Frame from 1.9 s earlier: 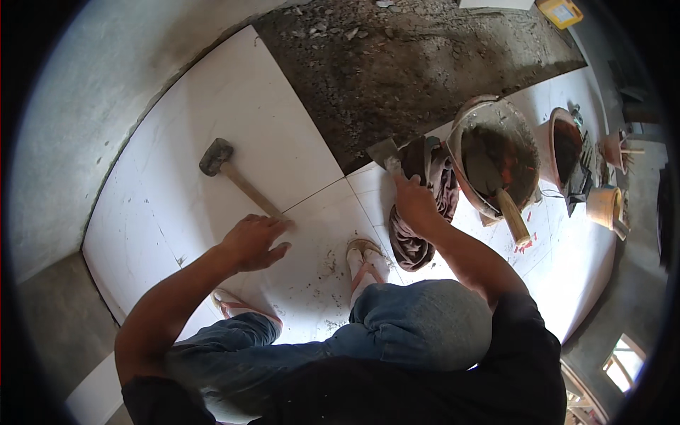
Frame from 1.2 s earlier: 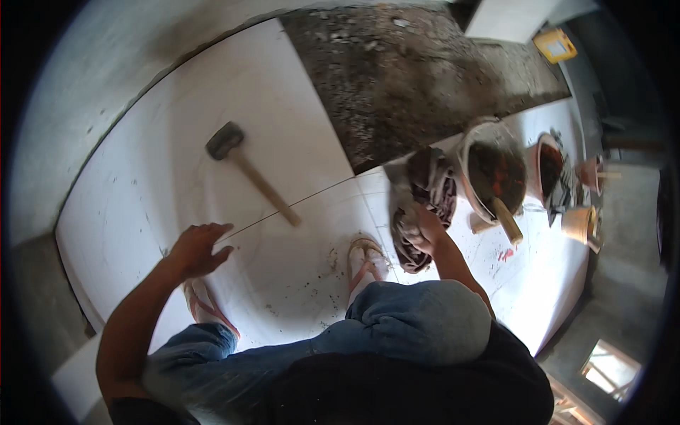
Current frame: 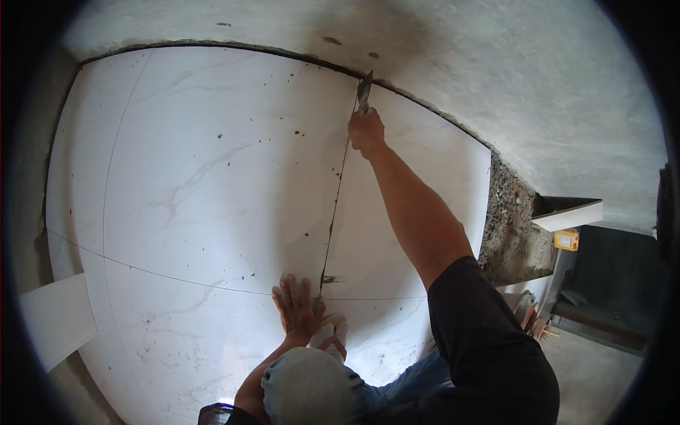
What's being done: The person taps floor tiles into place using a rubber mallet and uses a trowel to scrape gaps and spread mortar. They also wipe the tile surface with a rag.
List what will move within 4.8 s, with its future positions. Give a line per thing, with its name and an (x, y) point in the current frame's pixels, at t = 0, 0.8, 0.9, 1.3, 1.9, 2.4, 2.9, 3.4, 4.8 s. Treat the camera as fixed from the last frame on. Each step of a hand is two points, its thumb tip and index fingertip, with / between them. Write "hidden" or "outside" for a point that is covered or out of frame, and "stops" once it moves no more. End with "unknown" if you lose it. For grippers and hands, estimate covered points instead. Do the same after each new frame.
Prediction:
metal putty knife: (364, 93) (360, 100) (368, 102) (332, 173) (327, 242) (326, 284) (324, 294) (323, 300) (492, 268)
left hand: (320, 301)/(304, 279) (321, 303)/(307, 282) (323, 303)/(310, 281) (320, 299)/(306, 279) (318, 298)/(303, 276) (302, 297)/(292, 281) (295, 292)/(289, 277) (296, 291)/(290, 276) (399, 302)/(396, 281)
right hand: (356, 111)/(357, 114) (350, 127)/(354, 128) (354, 141)/(356, 140) (331, 192)/(339, 195) (318, 262)/(329, 256) (317, 309)/(329, 307) (322, 321)/(331, 319) (319, 329)/(329, 325) (491, 285)/(483, 288)

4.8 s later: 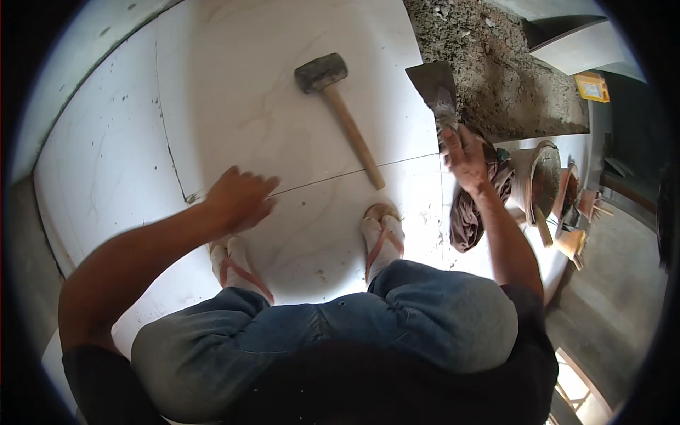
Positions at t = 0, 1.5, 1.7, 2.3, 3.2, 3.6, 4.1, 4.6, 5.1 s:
metal putty knife: (441, 103) (486, 154) (334, 173) (216, 217) (393, 166) (429, 159) (429, 162) (435, 160) (483, 134)
left hand: (277, 197)/(271, 171) (220, 269)/(213, 252) (216, 260)/(203, 248) (240, 253)/(207, 240) (228, 260)/(203, 244) (189, 276)/(168, 262) (190, 272)/(174, 254) (196, 286)/(188, 272) (204, 298)/(195, 281)
right hand: (448, 131)/(445, 142) (477, 171)/(472, 169) (368, 197)/(364, 178) (237, 221)/(229, 208) (418, 173)/(408, 161) (451, 167)/(444, 155) (457, 165)/(450, 157) (465, 165)/(456, 157) (496, 163)/(493, 154)

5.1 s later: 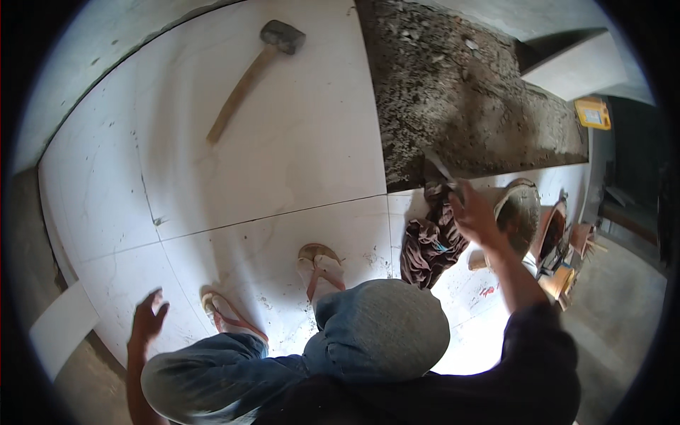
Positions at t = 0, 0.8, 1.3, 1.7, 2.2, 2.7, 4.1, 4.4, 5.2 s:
rubber mallet with wooden handle: (259, 66) (270, 65) (296, 75) (263, 75) (220, 73) (216, 87) (224, 47) (192, 87) (218, 40)
left hand: (163, 303)/(158, 287) (221, 204)/(200, 184) (216, 182)/(197, 155) (190, 81)/(173, 68) (187, 66)/(166, 59) (187, 66)/(166, 59) (180, 68)/(154, 73) stops
right hand: (456, 205)/(455, 195) (255, 82)/(281, 86) (298, 96)/(318, 92) (275, 89)/(285, 98) (234, 104)/(244, 115) (229, 126)/(241, 139) (240, 91)/(241, 116) (228, 99)/(240, 117) (226, 87)/(240, 109)

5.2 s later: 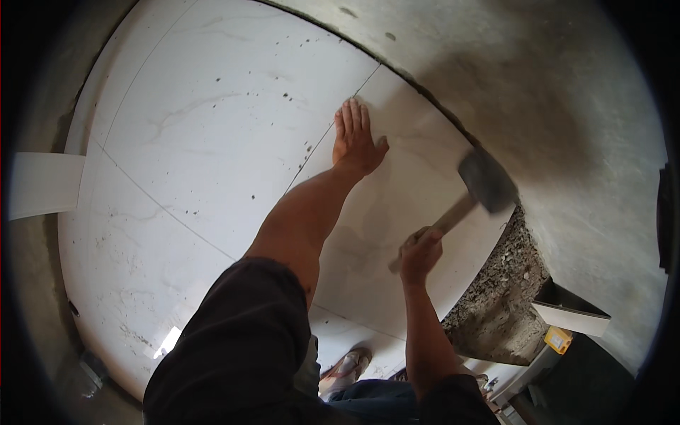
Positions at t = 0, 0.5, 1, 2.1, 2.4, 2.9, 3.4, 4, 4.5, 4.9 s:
rubber mallet with wooden handle: (460, 208) (459, 213) (452, 231) (449, 227) (442, 248) (420, 248) (426, 251) (414, 271) (425, 246) (428, 270)
left hand: (382, 137)/(359, 105) (390, 119)/(374, 85) unknown
right hand: (416, 224)/(403, 241) (433, 238)/(410, 249) (427, 241)/(405, 252) (419, 250)/(400, 270) (401, 261)/(390, 276) (407, 267)/(389, 283) (434, 263)/(412, 275) (406, 280)/(391, 294) (420, 260)/(409, 273) (411, 289)/(410, 296)

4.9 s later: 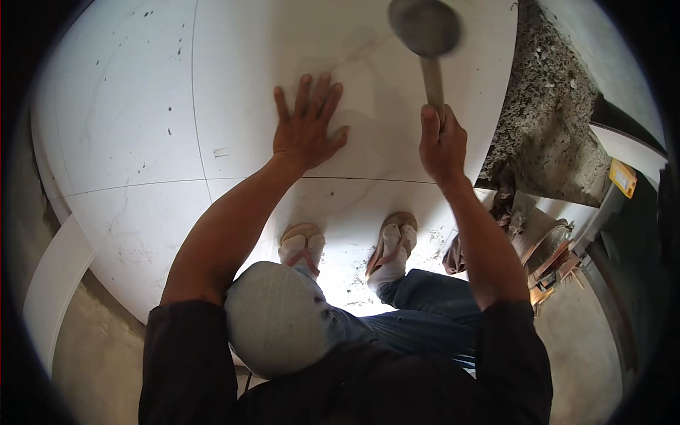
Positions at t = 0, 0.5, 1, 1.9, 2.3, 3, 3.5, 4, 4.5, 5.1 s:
rubber mallet with wooden handle: (431, 72) (423, 46) (435, 40) (497, 36) (476, 7) (478, 23) (401, 47) (456, 52) (386, 50) (405, 75)
left hand: (344, 128)/(337, 84) (332, 122)/(328, 83) (245, 81)/(202, 102) (262, 116)/(217, 130) (249, 37)/(200, 42) unknown
right hand: (418, 106)/(425, 118) (432, 73)/(438, 99) (448, 69)/(455, 91) (452, 78)/(458, 74) (467, 41)/(449, 64) (453, 65)/(440, 96) (398, 71)/(408, 86) (405, 63)/(410, 84) (394, 69)/(402, 92) (399, 93)/(399, 100)

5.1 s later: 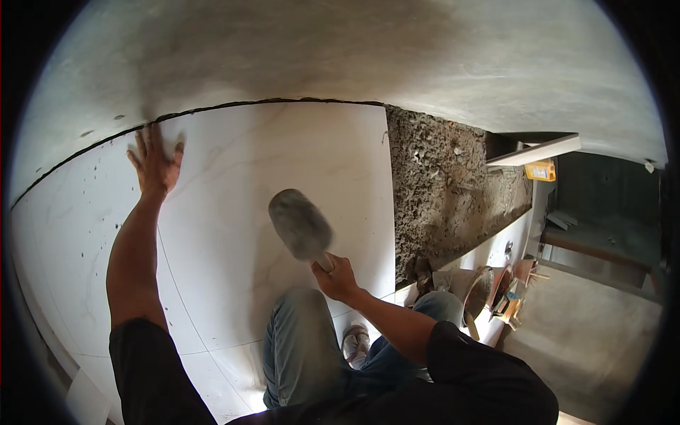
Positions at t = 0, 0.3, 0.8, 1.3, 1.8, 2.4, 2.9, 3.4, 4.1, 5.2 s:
rubber mallet with wooden handle: (316, 250) (322, 250) (393, 285) (367, 344) (377, 343) (377, 343) (377, 343) (377, 343) hidden hidden
large notched trowel: hidden hidden (508, 300) (508, 300) (508, 300) (513, 277) (387, 186) (389, 177) (381, 166) (389, 162)
right hand: (315, 265)/(318, 266) (321, 262)/(322, 262) (405, 308)/(409, 308) (371, 358)/(378, 354) (501, 304)/(503, 308) (514, 283)/(513, 272) (403, 190)/(391, 194) (402, 175)/(393, 189) (392, 163)/(392, 174) (405, 160)/(400, 176)

